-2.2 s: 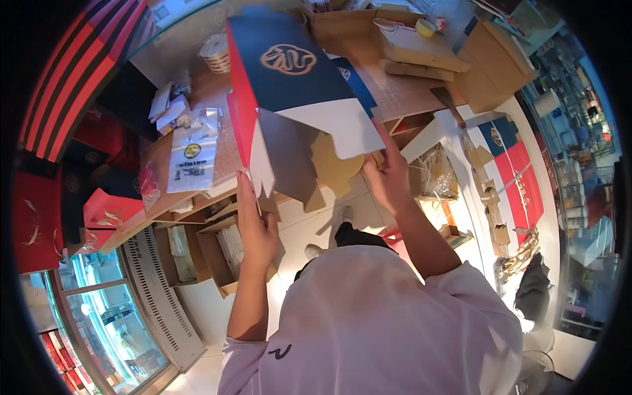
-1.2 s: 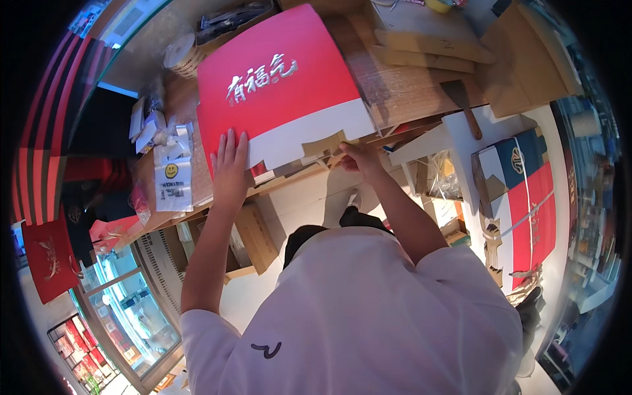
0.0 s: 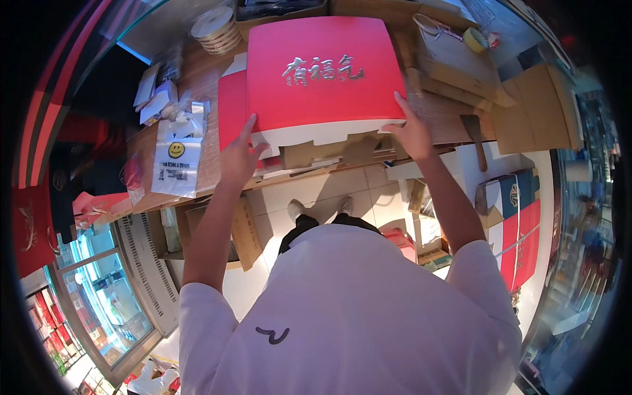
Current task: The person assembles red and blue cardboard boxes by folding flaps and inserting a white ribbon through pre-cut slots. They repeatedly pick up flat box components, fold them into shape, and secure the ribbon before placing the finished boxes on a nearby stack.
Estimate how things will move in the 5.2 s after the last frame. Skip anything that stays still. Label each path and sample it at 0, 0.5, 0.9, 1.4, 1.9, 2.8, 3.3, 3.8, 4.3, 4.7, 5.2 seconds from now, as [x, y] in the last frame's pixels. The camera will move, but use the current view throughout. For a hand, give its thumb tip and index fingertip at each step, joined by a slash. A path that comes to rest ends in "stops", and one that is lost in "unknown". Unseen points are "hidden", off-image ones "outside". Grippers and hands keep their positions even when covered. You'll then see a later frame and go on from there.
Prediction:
red and blue cardboard gift box: [324, 84] [323, 81] [324, 75] [324, 83] [318, 76] [312, 85] [311, 73] [305, 69] [305, 75] [298, 66] [290, 98]
left hand: [265, 151]/[252, 114] [253, 158]/[236, 123] [264, 121]/[253, 91] [251, 145]/[250, 126] [266, 131]/[248, 125] [279, 170]/[255, 150] [276, 120]/[246, 120] [271, 110]/[235, 128] [269, 142]/[238, 133] [242, 123]/[230, 113] [207, 178]/[160, 170]
right hand: [386, 128]/[398, 92] [383, 128]/[395, 93] [383, 118]/[395, 88] [393, 131]/[396, 109] [386, 129]/[392, 109] [367, 144]/[387, 122] [355, 106]/[380, 98] [346, 96]/[382, 100] [362, 120]/[371, 102] [380, 77]/[380, 70] [382, 136]/[381, 128]

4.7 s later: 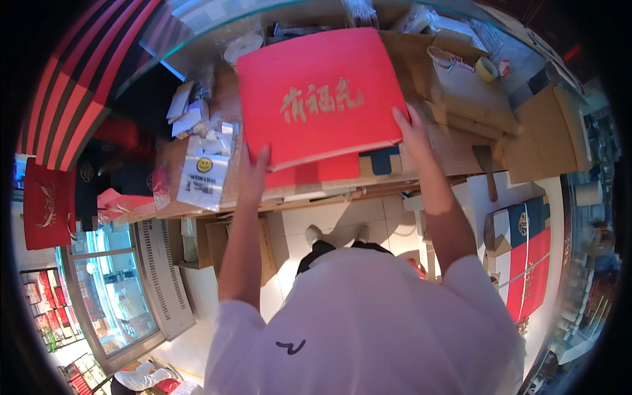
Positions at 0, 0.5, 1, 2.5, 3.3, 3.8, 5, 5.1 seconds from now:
red and blue cardboard gift box: [321, 99] [313, 129] [307, 172] [327, 113] stops
cream ribbon handle with black tips: hidden hidden hidden hidden [500, 345] [533, 334] [345, 200] [337, 199]
left hand: [268, 149]/[258, 138] [233, 195]/[193, 182] [297, 224]/[299, 212] [331, 125]/[332, 98] [300, 118]/[301, 86] [323, 127]/[325, 101] [332, 218]/[332, 202] [328, 215]/[328, 202]
right hand: [395, 112]/[396, 104] [396, 167]/[396, 160] [336, 166]/[343, 168] [498, 337]/[494, 343] [505, 346]/[503, 349] [554, 336]/[548, 338] [381, 182]/[349, 174] [374, 181]/[343, 173]

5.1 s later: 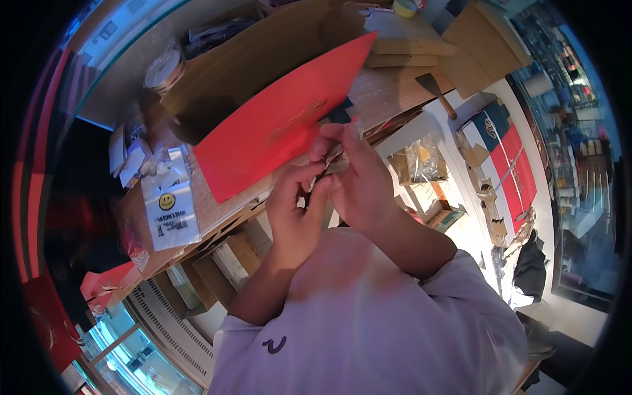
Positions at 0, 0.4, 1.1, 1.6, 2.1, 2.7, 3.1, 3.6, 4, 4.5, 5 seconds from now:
red and blue cardboard gift box: [269, 97] [269, 97] [269, 97] [269, 97] [249, 93] [246, 93] [242, 95] [247, 88] [256, 94] [267, 99] [268, 101]
cream ribbon handle with black tips: [334, 158] [342, 177] [299, 199] [277, 135] [276, 118] [275, 118] [276, 118] [291, 132] [354, 129] [363, 108] [303, 132]
cream ribbon handle with black tips: [312, 190] [311, 196] [269, 181] [187, 172] hidden hidden hidden [233, 90] [222, 109] [240, 124] hidden
left hand: [325, 182]/[321, 169] [303, 202]/[301, 197] [262, 188]/[273, 171] [214, 83]/[217, 86] [265, 113]/[266, 117] [272, 115]/[270, 118] [268, 116]/[266, 116] [240, 91]/[229, 93] [237, 110]/[224, 112] [256, 125]/[244, 126] [266, 123]/[257, 119]
right hand: [363, 126]/[329, 130] [353, 174]/[348, 154] [300, 188]/[286, 182] [280, 134]/[275, 130] [274, 122]/[275, 119] [272, 121]/[274, 118] [272, 122]/[271, 119] [331, 148]/[322, 156] [447, 122]/[438, 121] [467, 81]/[455, 61] [325, 136]/[320, 128]

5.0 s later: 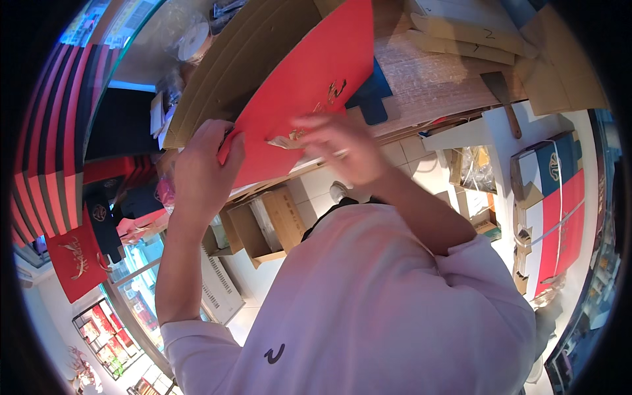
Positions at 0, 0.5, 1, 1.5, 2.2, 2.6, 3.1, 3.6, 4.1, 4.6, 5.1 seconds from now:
red and blue cardboard gift box: [272, 94] [270, 89] [285, 81] [286, 78] [285, 78] [301, 73] [290, 85] [258, 87] [258, 87] [258, 87] [256, 113]
cream ribbon handle with black tips: [288, 142] [279, 146] [326, 131] [311, 132] [315, 134] [341, 127] [355, 175] hidden hidden hidden hidden
cream ribbon handle with black tips: hidden hidden hidden hidden hidden hidden hidden [158, 72] [245, 224] [295, 271] [268, 52]
left hand: [240, 138]/[234, 131] [239, 135]/[232, 132] [238, 70]/[241, 78] [306, 62]/[305, 58] [306, 47]/[306, 50] [285, 66]/[274, 62] [275, 80]/[261, 70] [161, 120]/[165, 105] [190, 365]/[175, 334] [219, 321]/[219, 251] [202, 90]/[208, 71]
right hand: [314, 148]/[309, 139] [286, 159]/[282, 153] [349, 71]/[347, 67] [329, 64]/[332, 62] [320, 69]/[322, 74] [361, 86]/[348, 98] [389, 150]/[371, 160] [424, 91]/[407, 78] [214, 354]/[182, 349] [363, 240]/[358, 219] [217, 43]/[216, 42]

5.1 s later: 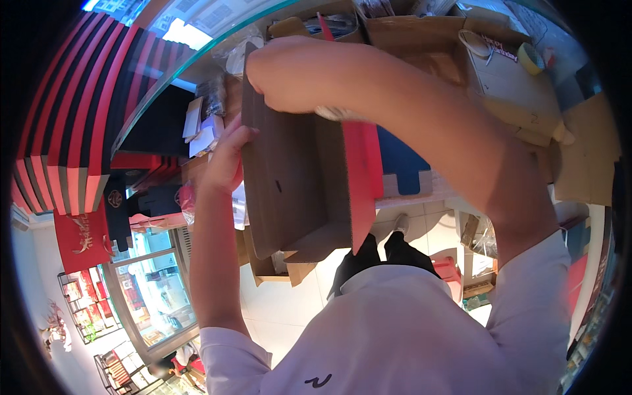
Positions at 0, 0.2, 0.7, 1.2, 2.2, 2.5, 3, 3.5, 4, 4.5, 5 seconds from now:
red and blue cardboard gift box: [306, 168] [305, 163] [325, 165] [321, 166] [321, 145] [321, 145] [323, 157] [321, 152] [315, 149] [314, 154] [298, 149]
cream ribbon handle with black tips: [336, 114] [301, 92] [295, 91] [316, 93] [407, 112] [428, 176] [420, 195] [419, 196] [408, 196] [403, 196] [393, 205]
left hand: [255, 130]/[263, 106] [255, 131]/[268, 102] [263, 128]/[273, 97] [278, 112]/[285, 101] [222, 115]/[221, 104] [338, 239]/[326, 191] [319, 229]/[326, 191] [320, 205]/[328, 189] [319, 206]/[320, 190] [321, 221]/[316, 193] [318, 219]/[310, 190]
right hand: [283, 87]/[281, 84] [288, 92]/[294, 88] [309, 88]/[308, 92] [301, 93]/[298, 89] [374, 79]/[353, 65] [450, 165]/[438, 160] [354, 200]/[349, 198] [341, 195]/[339, 192] [327, 198]/[329, 199] [327, 208]/[326, 213] [326, 211]/[325, 217]

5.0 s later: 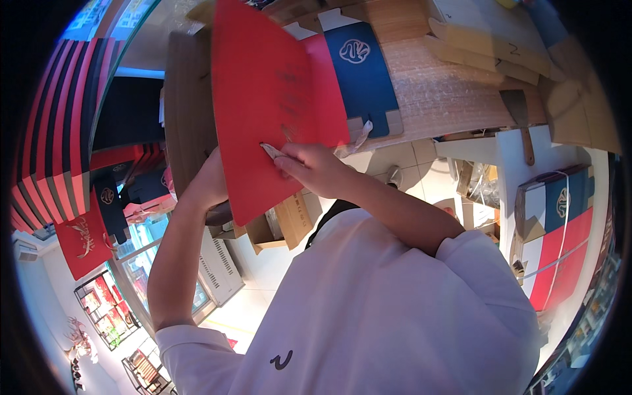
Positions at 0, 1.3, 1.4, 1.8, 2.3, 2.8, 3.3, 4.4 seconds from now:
red and blue cardboard gift box: [242, 109] [235, 121] [235, 122] [240, 116] stops
cream ribbon handle with black tips: [351, 146] [351, 147] [356, 142] [343, 121] [282, 134] [282, 141] [280, 142] [337, 109]
left hand: [266, 171]/[259, 144] [208, 167]/[209, 146] [209, 167]/[211, 146] [217, 172]/[220, 152] [235, 81]/[246, 79] [244, 85]/[252, 80] [252, 86]/[262, 76] [224, 107]/[221, 104]
right hand: [277, 162]/[280, 169] [462, 143]/[454, 133] [486, 140]/[477, 125] [498, 80]/[483, 60] [272, 80]/[274, 77] [272, 80]/[276, 81] [269, 80]/[273, 78] [364, 86]/[350, 96]

